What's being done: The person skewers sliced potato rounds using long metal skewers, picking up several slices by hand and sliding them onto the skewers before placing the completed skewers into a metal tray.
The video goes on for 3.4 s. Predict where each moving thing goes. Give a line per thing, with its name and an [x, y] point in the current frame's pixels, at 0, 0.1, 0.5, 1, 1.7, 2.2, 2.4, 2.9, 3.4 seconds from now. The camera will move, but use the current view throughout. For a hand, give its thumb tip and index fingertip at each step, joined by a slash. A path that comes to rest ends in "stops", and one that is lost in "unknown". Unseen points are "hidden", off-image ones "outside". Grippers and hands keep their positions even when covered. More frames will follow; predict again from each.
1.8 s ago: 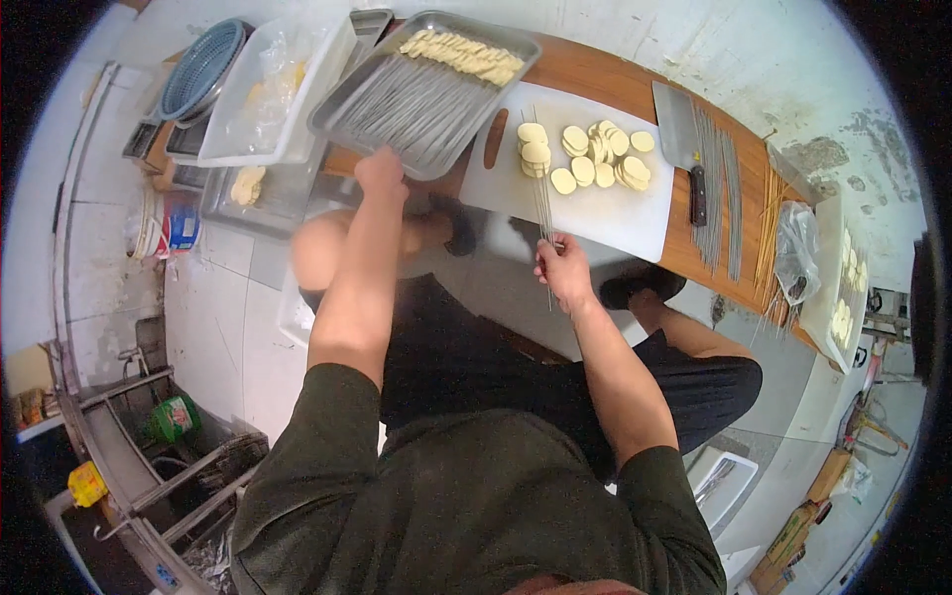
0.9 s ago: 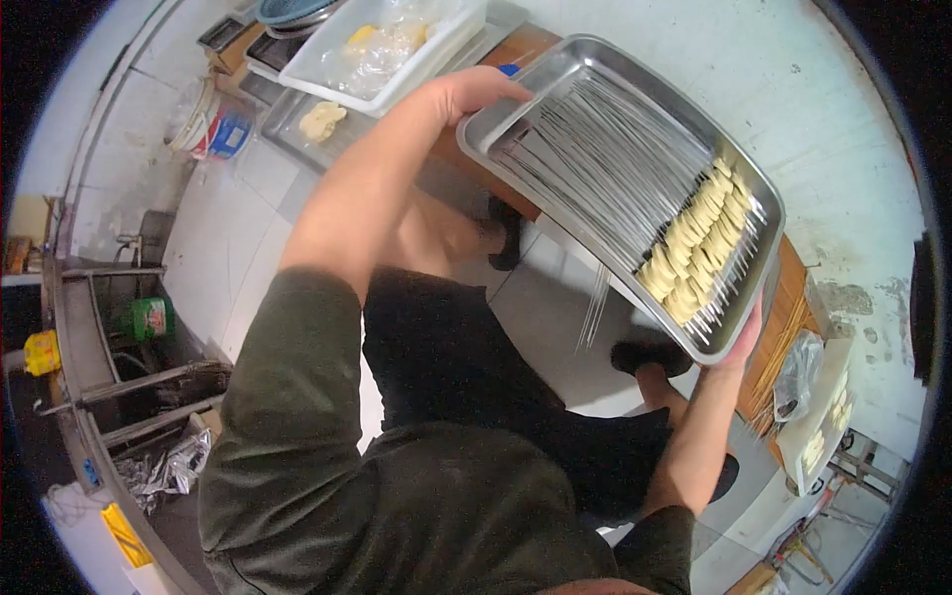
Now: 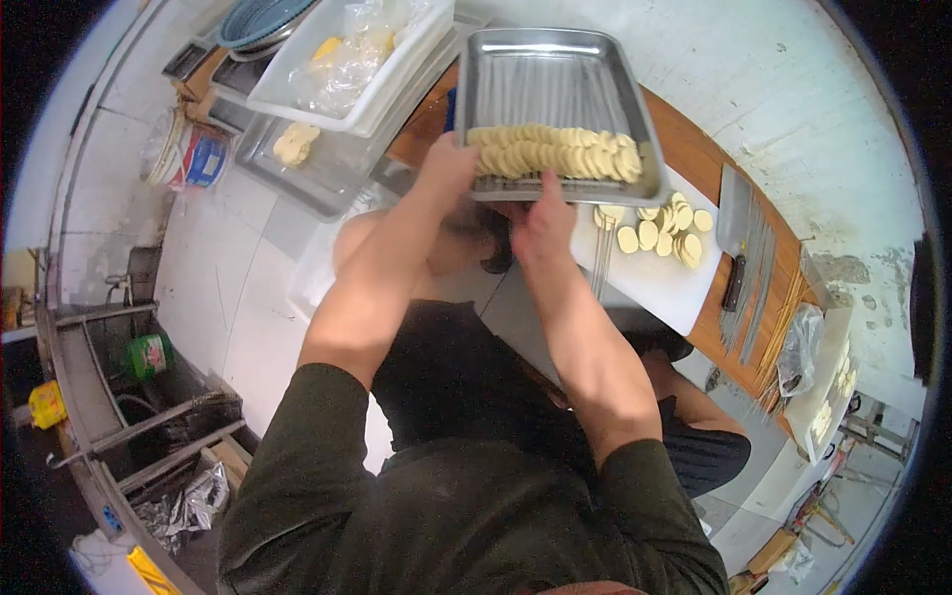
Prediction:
steel tray of potato skewers: [553, 116] [537, 111] [512, 108] [520, 118] [525, 108] stops
bunch of skewers with potato slices: [607, 226] [607, 226] [607, 226] [616, 214] [624, 165] [658, 171] [660, 169] [654, 153] [618, 119]
left hand: [485, 151]/[472, 146] [459, 130]/[458, 130] [420, 115]/[422, 120] [440, 124]/[427, 132] [613, 133]/[637, 152] [687, 206]/[676, 166] [695, 208]/[679, 151] [691, 184]/[668, 152] [653, 124]/[634, 122]
right hand: [544, 168]/[547, 163] [525, 161]/[532, 160] [607, 276]/[627, 269] [601, 299]/[588, 303] [601, 274]/[588, 276] [612, 228]/[613, 214] [608, 229]/[610, 220] [610, 233]/[610, 218] [602, 256]/[594, 251]

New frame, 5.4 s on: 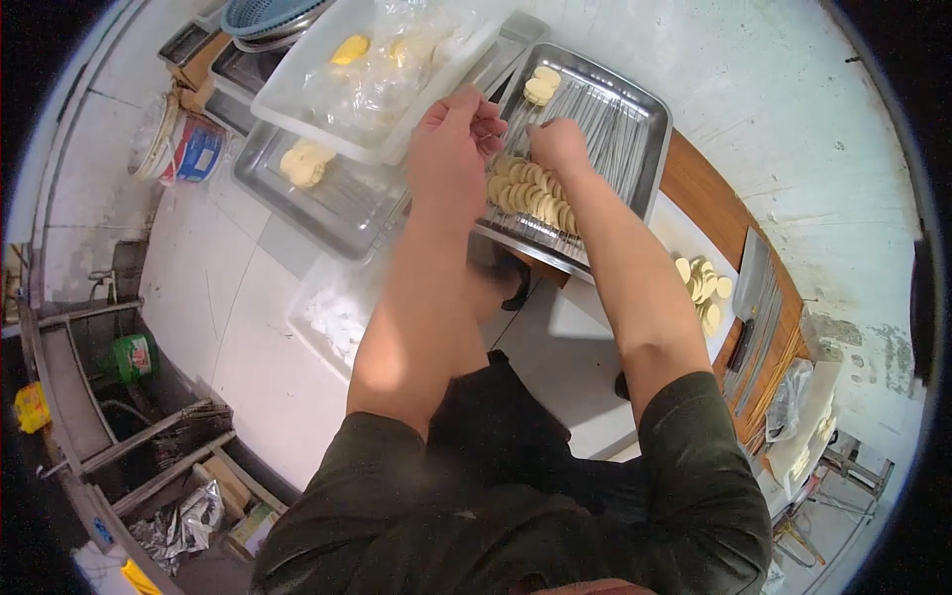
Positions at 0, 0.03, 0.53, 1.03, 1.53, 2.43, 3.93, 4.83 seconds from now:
bunch of bare metal skewers: hidden hidden hidden hidden hidden hidden [766, 346] [722, 336]
left hand: [468, 91]/[478, 100] [471, 92]/[481, 101] [493, 95]/[506, 105] [492, 97]/[505, 106] [491, 98]/[505, 108] [498, 102]/[509, 110] [650, 283]/[637, 272] [727, 356]/[719, 357]
right hand: [528, 130]/[538, 139] [530, 127]/[540, 135] [522, 109]/[532, 114] [524, 111]/[534, 113] [525, 105]/[535, 110] [544, 108]/[553, 117] [758, 357]/[754, 359] [684, 377]/[678, 372]

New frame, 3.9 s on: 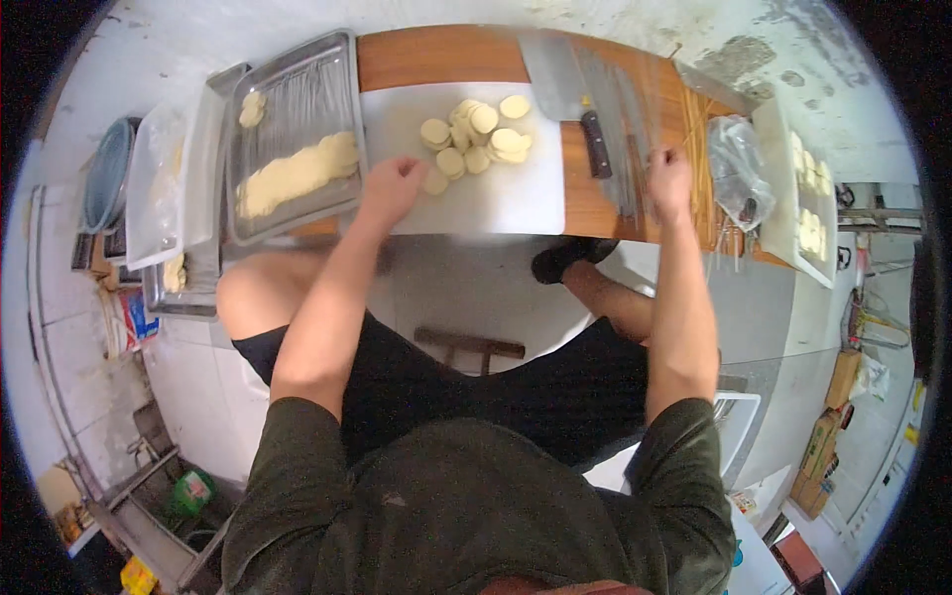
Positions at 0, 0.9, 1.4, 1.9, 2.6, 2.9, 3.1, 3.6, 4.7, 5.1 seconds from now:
bunch of bare metal skewers: [654, 131] [494, 152] [526, 133] [499, 212] [516, 207] [522, 206] [523, 203] [496, 205] stops
round potato slice: [434, 181] [434, 181] [434, 181] [434, 181] [434, 181] [429, 170] [425, 162] [415, 142] [397, 137] [395, 136]
left hand: [426, 165]/[419, 166] [500, 165]/[507, 174] [530, 160]/[537, 164] [506, 222]/[512, 226] [494, 208]/[494, 215] [461, 168]/[435, 164] [463, 162]/[436, 159] [405, 137]/[411, 132] [388, 134]/[401, 127] [390, 135]/[403, 126]
right hand: [653, 149]/[655, 154] [509, 223]/[504, 223] [524, 193]/[514, 188] [511, 253]/[508, 258] [512, 246]/[509, 251] [519, 241]/[514, 247] [520, 241]/[515, 249] [499, 251]/[493, 254] stops

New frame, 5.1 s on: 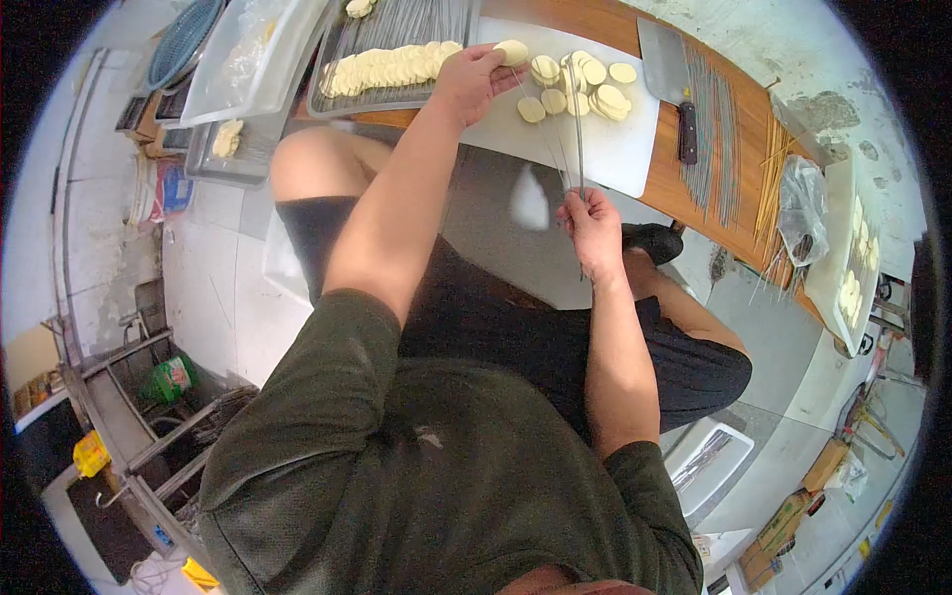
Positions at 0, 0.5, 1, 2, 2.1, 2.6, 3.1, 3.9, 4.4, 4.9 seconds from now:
bunch of bare metal skewers: [577, 152] [577, 151] [577, 152] [592, 153] [596, 155] [591, 154] [576, 151] stops
round potato slice: [510, 52] [515, 54] [525, 62] [576, 95] [586, 97] [577, 97] [544, 104] stops
round potato slice: [531, 109] [531, 109] [531, 109] [531, 109] [531, 109] [543, 105] [526, 56] [534, 56] [540, 66] [551, 80]
left hand: [501, 53]/[513, 51] [506, 54]/[516, 51] [517, 59]/[524, 59] [531, 92]/[531, 93] [529, 104]/[514, 90] [536, 118]/[524, 102] [509, 60]/[514, 61] [512, 57]/[522, 57] [516, 62]/[529, 65] [529, 77]/[538, 81]
right hand: [570, 196]/[564, 199] [569, 194]/[563, 199] [569, 194]/[562, 198] [581, 186]/[574, 191] [587, 186]/[581, 191] [584, 187]/[579, 192] [570, 194]/[563, 197] stops

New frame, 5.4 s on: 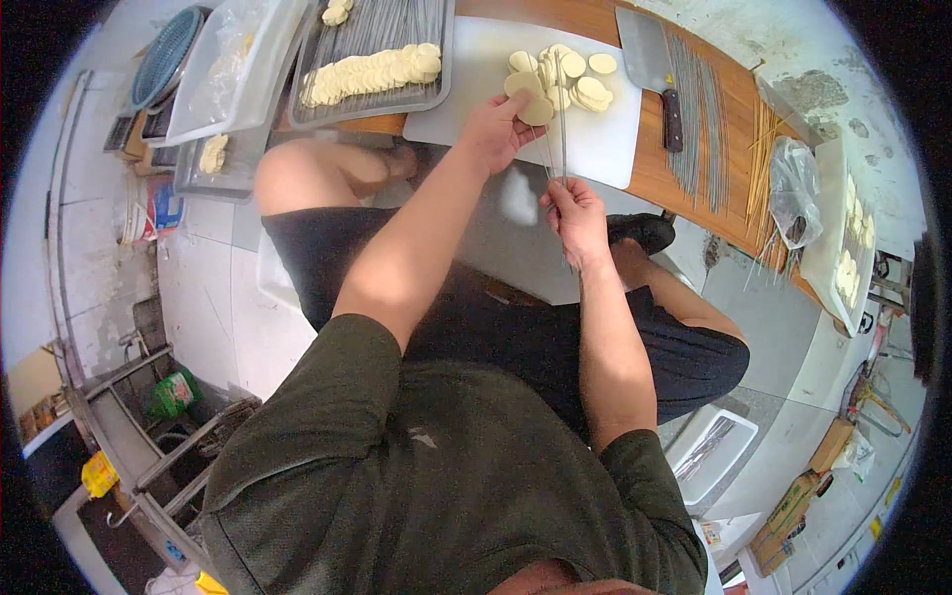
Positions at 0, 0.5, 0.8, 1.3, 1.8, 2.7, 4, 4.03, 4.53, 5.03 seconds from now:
round potato slice: [535, 110] [529, 102] [497, 73] [484, 56] [485, 56] [496, 61] [508, 75] [509, 77] [509, 83] [511, 89]
round potato slice: [521, 86] [514, 80] [479, 52] [464, 36] [465, 34] [477, 38] [494, 50] [494, 50] [496, 56] [497, 64]
left hand: [525, 92]/[535, 94] [518, 86]/[527, 90] [486, 61]/[498, 62] [480, 51]/[484, 45] [480, 49]/[485, 43] [497, 54]/[496, 45] [499, 55]/[507, 54] stops

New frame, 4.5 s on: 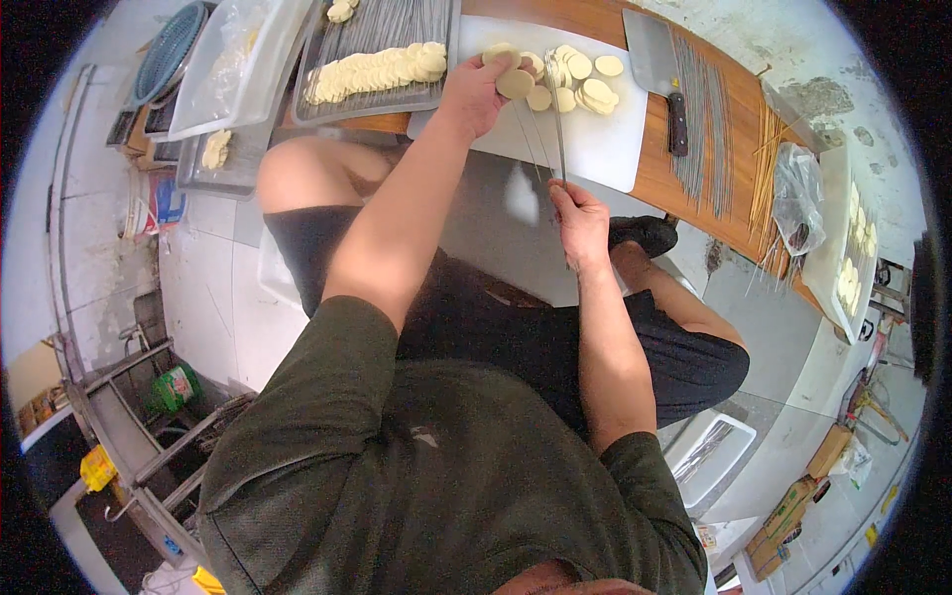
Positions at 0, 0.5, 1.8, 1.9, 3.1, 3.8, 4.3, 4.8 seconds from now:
bunch of bare metal skewers: [559, 147] [560, 148] [552, 153] [552, 153] [552, 155] [577, 149] [588, 146] [591, 148]
round potato slice: [515, 83] [516, 90] [529, 129] [529, 129] [527, 113] [506, 92] [496, 87] [485, 83]
round potato slice: [501, 57] [503, 65] [521, 103] [521, 103] [517, 89] [500, 68] stops
round potato slice: [531, 62] [531, 62] [531, 62] [531, 62] [531, 62] [531, 62] [545, 64] [558, 65]
left hand: [507, 57]/[515, 55] [507, 59]/[516, 60] [529, 99]/[534, 103] [527, 98]/[532, 101] [522, 84]/[525, 87] [509, 65]/[502, 70] [548, 64]/[534, 48] [558, 81]/[550, 62]
right hand: [554, 191]/[549, 186] [555, 189]/[551, 185] [544, 188]/[539, 185] [544, 188]/[539, 184] [544, 188]/[539, 194] [564, 182]/[557, 187] [581, 181]/[568, 188] [583, 181]/[571, 184]

